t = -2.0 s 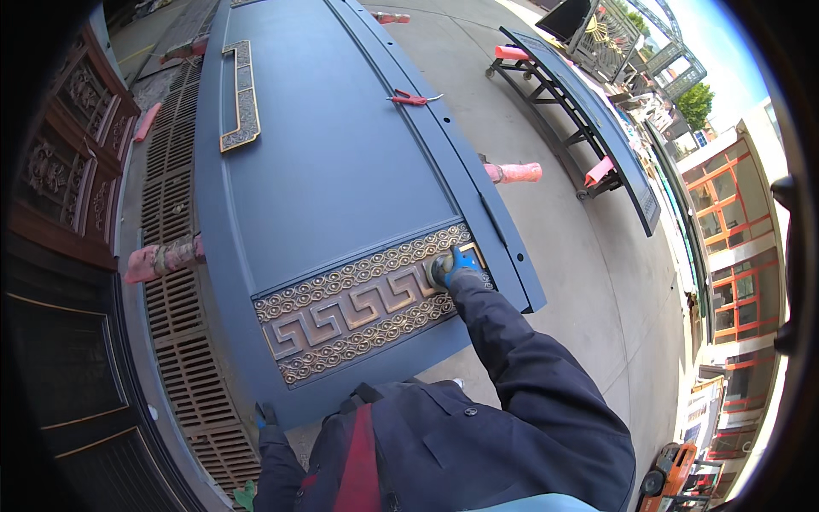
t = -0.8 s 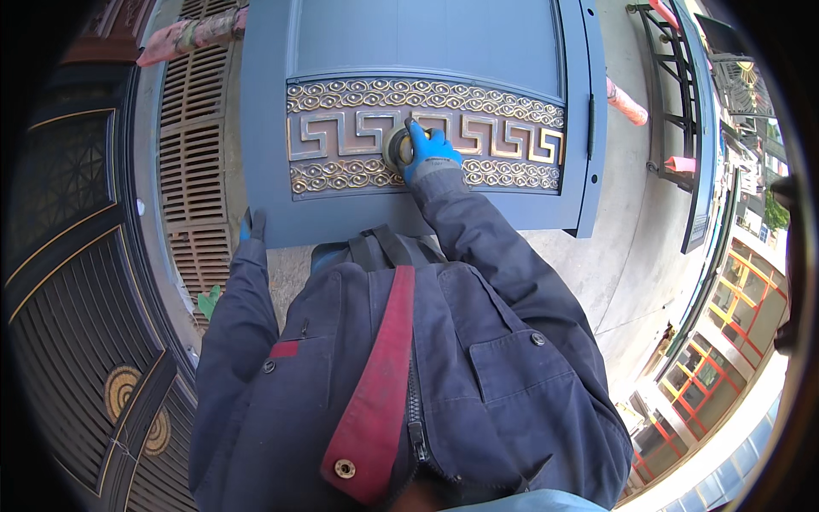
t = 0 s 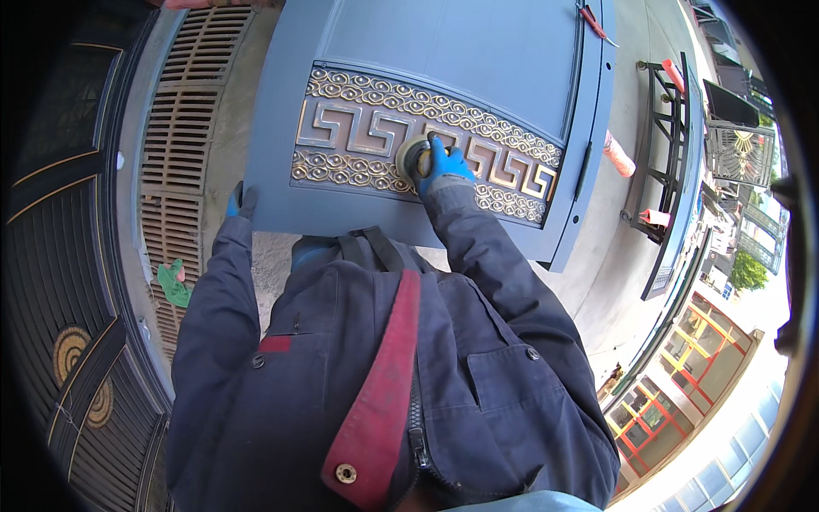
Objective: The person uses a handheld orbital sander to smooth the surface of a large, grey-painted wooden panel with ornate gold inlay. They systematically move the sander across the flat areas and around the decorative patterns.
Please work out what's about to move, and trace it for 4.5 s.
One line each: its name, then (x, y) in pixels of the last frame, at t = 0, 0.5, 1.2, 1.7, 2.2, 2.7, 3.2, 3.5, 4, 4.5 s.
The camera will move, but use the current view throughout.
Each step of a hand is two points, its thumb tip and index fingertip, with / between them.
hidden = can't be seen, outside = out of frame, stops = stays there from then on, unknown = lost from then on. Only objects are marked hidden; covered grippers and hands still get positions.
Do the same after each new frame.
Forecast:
handheld orbital sander: (416, 160) (445, 168) (461, 163) (449, 161) (476, 182) (486, 185) (462, 168) (348, 134) (509, 176) (516, 189)
left hand: (254, 187)/(244, 179) (250, 189)/(243, 181) (246, 187)/(240, 181) (238, 188)/(232, 183) (241, 188)/(235, 182) (242, 188)/(239, 181) (251, 186)/(240, 180) (249, 185)/(240, 179) (244, 181)/(237, 176) (231, 209)/(221, 214)
right hand: (417, 175)/(432, 136) (442, 181)/(464, 145) (456, 172)/(485, 142) (443, 170)/(465, 139) (472, 190)/(494, 161) (480, 194)/(503, 167) (456, 173)/(481, 145) (348, 146)/(352, 106) (501, 175)/(529, 159) (513, 194)/(528, 168)

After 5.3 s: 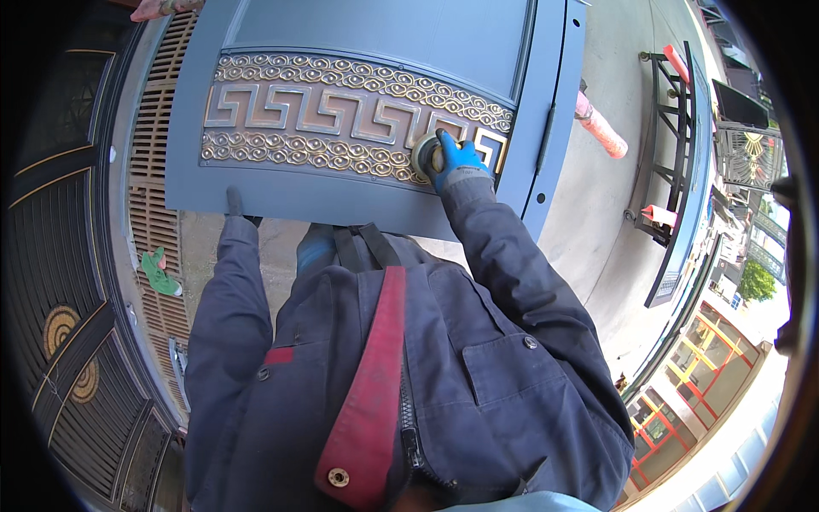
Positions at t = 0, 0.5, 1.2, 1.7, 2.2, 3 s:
handheld orbital sander: (431, 157) (423, 148) (446, 158) (444, 164) (476, 152) (480, 140)
right hand: (429, 169)/(436, 131) (425, 170)/(434, 133) (436, 169)/(454, 133) (440, 177)/(456, 143) (468, 158)/(498, 138) (475, 146)/(507, 130)

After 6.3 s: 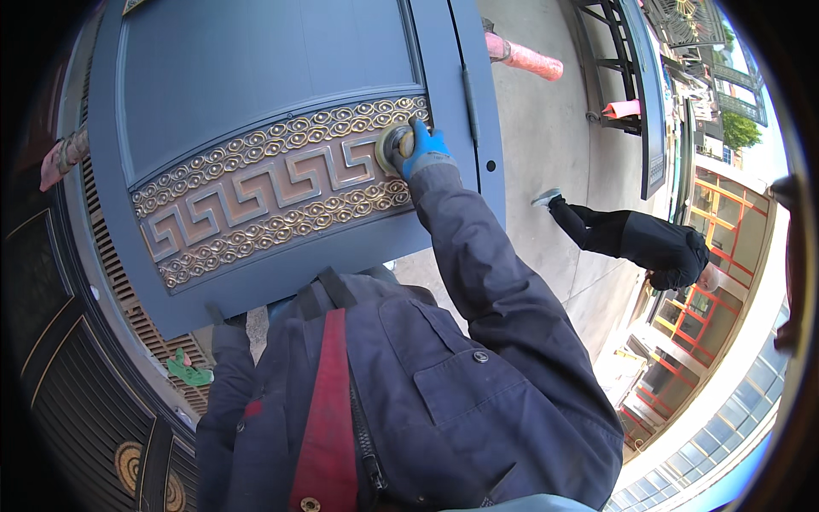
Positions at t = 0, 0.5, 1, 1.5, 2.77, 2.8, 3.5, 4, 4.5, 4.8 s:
handheld orbital sander: (398, 148) (399, 157) (396, 156) (381, 170) (409, 150) (405, 149) (387, 162) (405, 156) (405, 145) (397, 145)
right hand: (393, 159)/(411, 125) (396, 171)/(417, 136) (394, 162)/(414, 128) (381, 189)/(398, 148) (397, 164)/(419, 133) (397, 164)/(418, 133) (388, 169)/(407, 135) (398, 165)/(421, 135) (395, 153)/(419, 123) (387, 152)/(411, 121)

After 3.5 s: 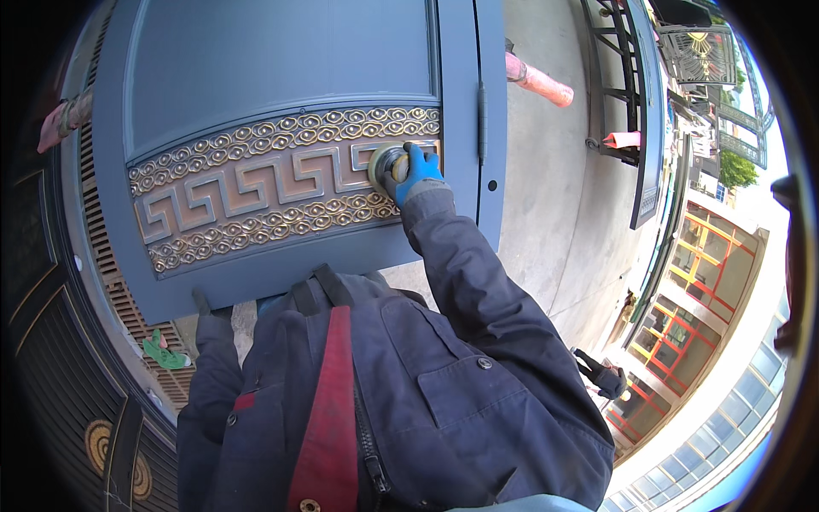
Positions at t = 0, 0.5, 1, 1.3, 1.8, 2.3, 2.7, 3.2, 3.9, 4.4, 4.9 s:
handheld orbital sander: (392, 169) (410, 166) (412, 155) (405, 154) (365, 157) (408, 183) (401, 186) (406, 183) (414, 148) (414, 148) (422, 198)
right hand: (392, 177)/(415, 144) (403, 174)/(428, 147) (401, 162)/(429, 135) (394, 160)/(421, 132) (362, 168)/(387, 136) (402, 192)/(428, 165) (398, 197)/(421, 169) (398, 191)/(425, 167) (408, 148)/(442, 132) (410, 145)/(440, 129) (415, 199)/(448, 174)

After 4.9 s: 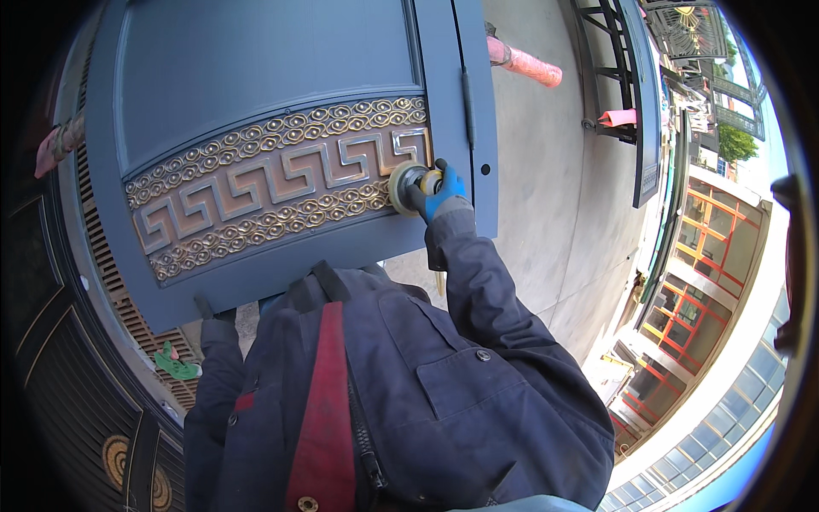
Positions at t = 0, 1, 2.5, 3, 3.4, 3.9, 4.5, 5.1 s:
handheld orbital sander: (415, 187) (405, 173) (392, 172) (403, 161) (397, 196) (406, 180) (409, 182) (403, 178)
right hand: (408, 188)/(439, 162) (396, 183)/(422, 155) (393, 181)/(415, 148) (393, 169)/(421, 139) (389, 206)/(416, 171) (398, 187)/(428, 162) (400, 189)/(426, 161) (393, 184)/(424, 162)

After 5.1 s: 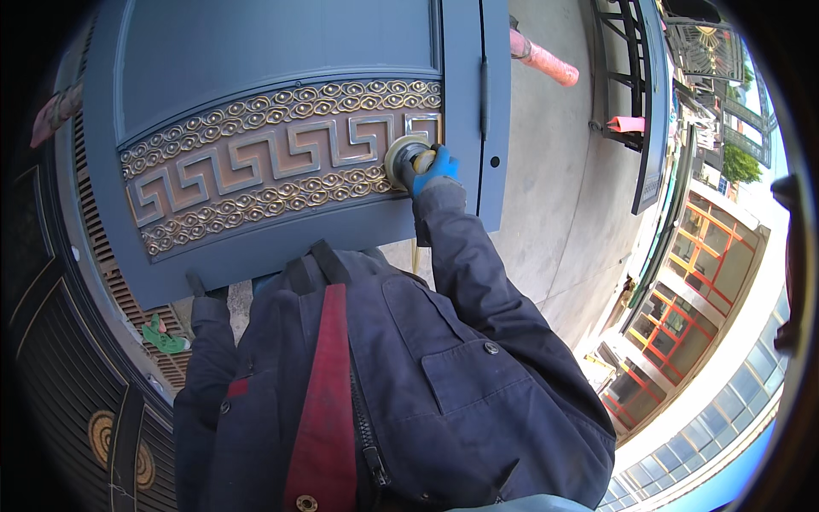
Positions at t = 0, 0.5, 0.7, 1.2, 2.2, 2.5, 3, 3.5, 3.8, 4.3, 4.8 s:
handheld orbital sander: (411, 163) (414, 150) (405, 151) (390, 186) (222, 172) (183, 193) (275, 144) (280, 141) (281, 144) (287, 141) (302, 143)
right hand: (400, 168)/(434, 148) (399, 157)/(433, 135) (395, 156)/(427, 132) (385, 197)/(414, 159) (222, 188)/(223, 139) (188, 212)/(184, 161) (264, 155)/(280, 109) (273, 156)/(294, 107) (264, 158)/(306, 112) (269, 149)/(329, 124) (283, 138)/(332, 118)

